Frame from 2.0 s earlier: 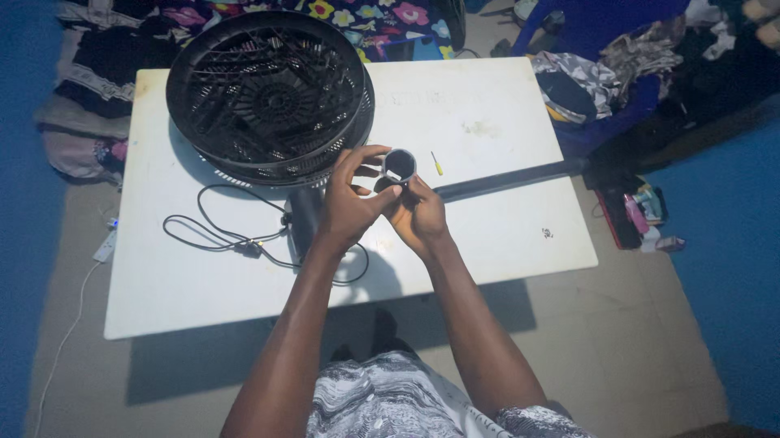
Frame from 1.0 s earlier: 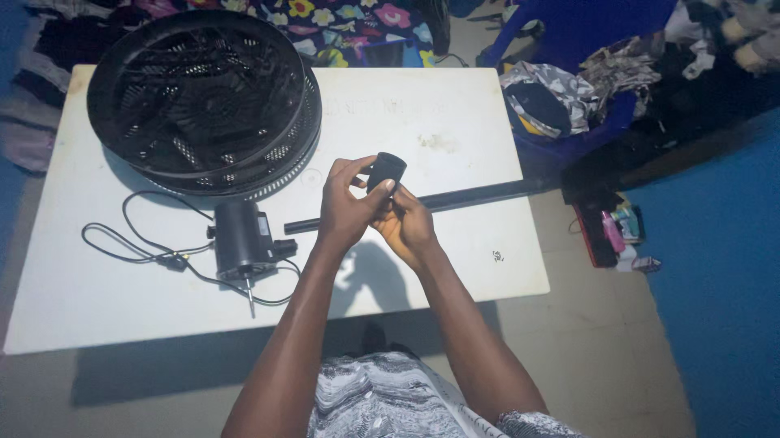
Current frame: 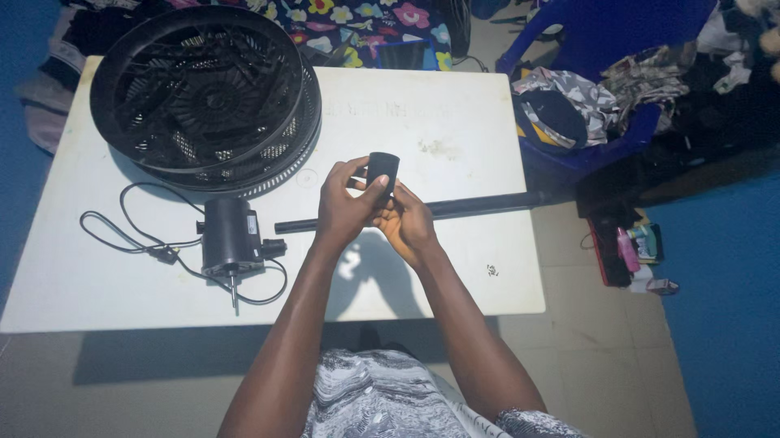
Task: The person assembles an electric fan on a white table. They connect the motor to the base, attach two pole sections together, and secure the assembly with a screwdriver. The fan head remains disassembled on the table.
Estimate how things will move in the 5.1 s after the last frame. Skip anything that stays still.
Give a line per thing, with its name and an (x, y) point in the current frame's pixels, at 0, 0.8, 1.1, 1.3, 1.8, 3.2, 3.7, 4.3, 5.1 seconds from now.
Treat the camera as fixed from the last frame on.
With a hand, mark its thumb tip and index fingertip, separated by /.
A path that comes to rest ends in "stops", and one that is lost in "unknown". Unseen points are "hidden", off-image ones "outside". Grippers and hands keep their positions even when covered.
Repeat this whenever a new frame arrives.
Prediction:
black plastic collar sleeve: (381, 173) (355, 172) (342, 180) (335, 184) (303, 185) (269, 224) (259, 219) (287, 215) (318, 214)
left hand: (385, 180)/(372, 160) (363, 176)/(351, 150) (350, 180)/(332, 159) (344, 188)/(326, 176) (312, 189)/(309, 186) (271, 220)/(259, 212) (258, 213)/(248, 207) (290, 212)/(276, 205) (324, 214)/(307, 203)
right hand: (395, 184)/(372, 177) (379, 176)/(365, 181) (359, 180)/(360, 176) (347, 181)/(350, 172) (398, 196)/(401, 199) (415, 208)/(411, 219) (428, 197)/(420, 209) (423, 203)/(414, 213) (409, 202)/(401, 212)

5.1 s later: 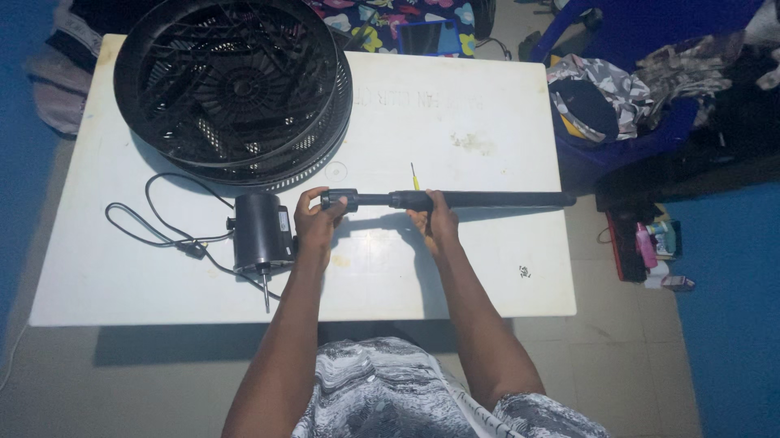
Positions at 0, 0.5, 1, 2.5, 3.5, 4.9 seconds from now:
black plastic collar sleeve: (340, 201) (339, 198) (353, 197) (371, 207) (393, 213) (394, 224)
black telescopic fan pole: (448, 200) (449, 199) (444, 198) (433, 202) (442, 208) (448, 210)
left hand: (346, 201)/(329, 189) (343, 196)/(328, 187) (358, 197)/(344, 186) (327, 204)/(328, 206) (337, 218)/(338, 214) (288, 231)/(252, 192)
right hand: (430, 191)/(421, 201) (428, 191)/(420, 201) (423, 189)/(413, 201) (378, 210)/(370, 227) (363, 211)/(361, 217) (364, 221)/(361, 226)

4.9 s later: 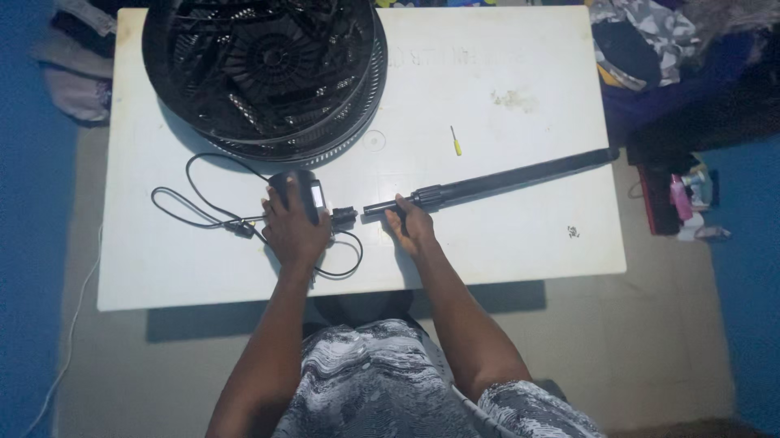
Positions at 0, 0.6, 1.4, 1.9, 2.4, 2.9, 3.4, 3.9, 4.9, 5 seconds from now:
black plastic collar sleeve: (429, 198) (429, 195) (433, 181) (434, 162) (432, 160) (433, 163) (436, 163) (447, 164) (446, 175) (446, 174)
black telescopic fan pole: (487, 184) (486, 179) (482, 173) (480, 156) (478, 152) (483, 156) (483, 155) (487, 159) (488, 172) (489, 171)
left hand: (326, 214)/(288, 176) (333, 214)/(305, 178) (368, 189)/(372, 186) (363, 165)/(371, 160) (366, 160)/(372, 178) (365, 168)/(372, 167) (366, 165)/(372, 185) (364, 170)/(369, 173) (369, 183)/(370, 166) (366, 186)/(367, 173)
right hand: (398, 197)/(395, 202) (397, 194)/(394, 200) (401, 187)/(394, 182) (402, 157)/(396, 164) (402, 155)/(396, 162) (407, 161)/(395, 165) (418, 158)/(410, 165) (423, 158)/(416, 167) (415, 172)/(403, 165) (415, 172)/(403, 168)

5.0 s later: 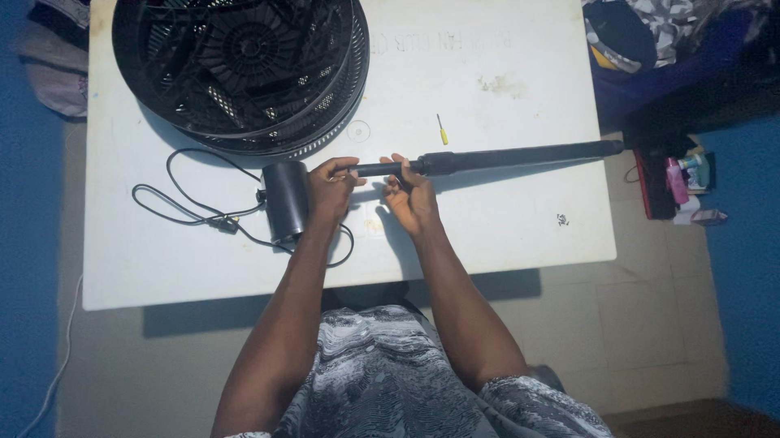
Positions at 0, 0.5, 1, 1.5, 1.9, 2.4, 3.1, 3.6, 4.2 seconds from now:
black plastic collar sleeve: (438, 163) (434, 176) (428, 175) (425, 176) (425, 178) (422, 177) (412, 178) (414, 181) (412, 186)
black telescopic fan pole: (480, 158) (486, 166) (477, 162) (472, 164) (466, 166) (461, 164) (459, 163) (464, 165) (463, 171)
black fan motor with power cord: (286, 201) (293, 195) (281, 188) (274, 191) stops
left hand: (356, 177)/(357, 164) (346, 207)/(338, 188) (338, 204)/(326, 192) (330, 210)/(326, 198) (329, 208)/(327, 201) (327, 210)/(326, 199) (328, 208)/(327, 198) (328, 208)/(329, 200) (333, 203)/(332, 191)
right hand: (405, 162)/(394, 157) (399, 174)/(391, 181) (394, 176)/(386, 184) (391, 175)/(385, 186) (387, 178)/(381, 189) (384, 177)/(379, 189) (371, 179)/(369, 192) (367, 180)/(363, 192) (369, 186)/(363, 194)

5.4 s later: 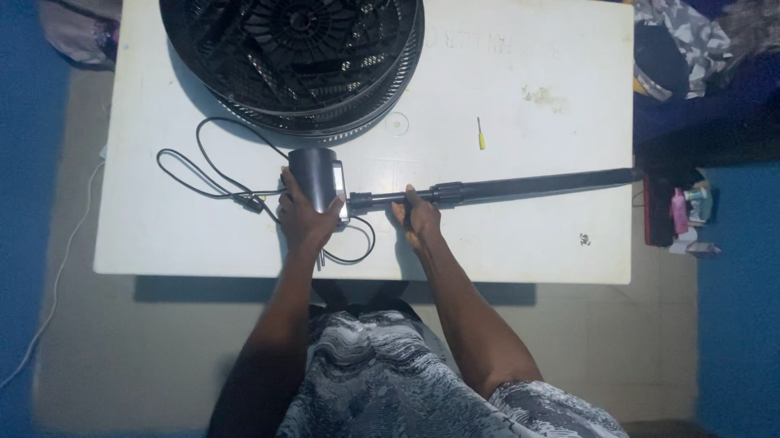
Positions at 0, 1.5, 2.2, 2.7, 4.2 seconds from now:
left hand: (343, 198)/(280, 168) (356, 205)/(354, 198) (356, 196)/(355, 191) (360, 201)/(353, 197) (360, 196)/(356, 189)
right hand: (411, 187)/(403, 196) (406, 181)/(398, 188) (398, 179)/(390, 192) (402, 179)/(397, 185) (406, 179)/(397, 189)

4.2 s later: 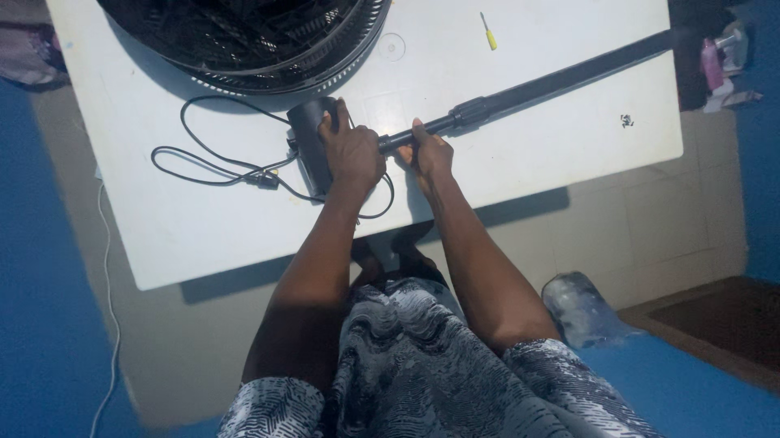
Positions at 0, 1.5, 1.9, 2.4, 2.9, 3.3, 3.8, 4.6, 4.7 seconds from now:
black telescopic fan pole: (530, 91) (528, 95) (521, 107) stops
black fan motor with power cord: (321, 144) (323, 144) (339, 147) (327, 159) stops
left hand: (375, 154)/(368, 147) (387, 158)/(376, 120) (361, 163)/(328, 113) (410, 159)/(397, 115) (494, 160)/(495, 124) (542, 156)/(545, 123) (570, 158)/(579, 129) (549, 163)/(554, 134) (549, 163)/(554, 134)
right hand: (418, 121)/(411, 134) (414, 131)/(407, 147) (440, 135)/(439, 144) (479, 149)/(476, 153) (532, 149)/(532, 148) (586, 152)/(590, 147) (605, 131)/(610, 131) (611, 126)/(610, 126) (618, 123)/(619, 120)

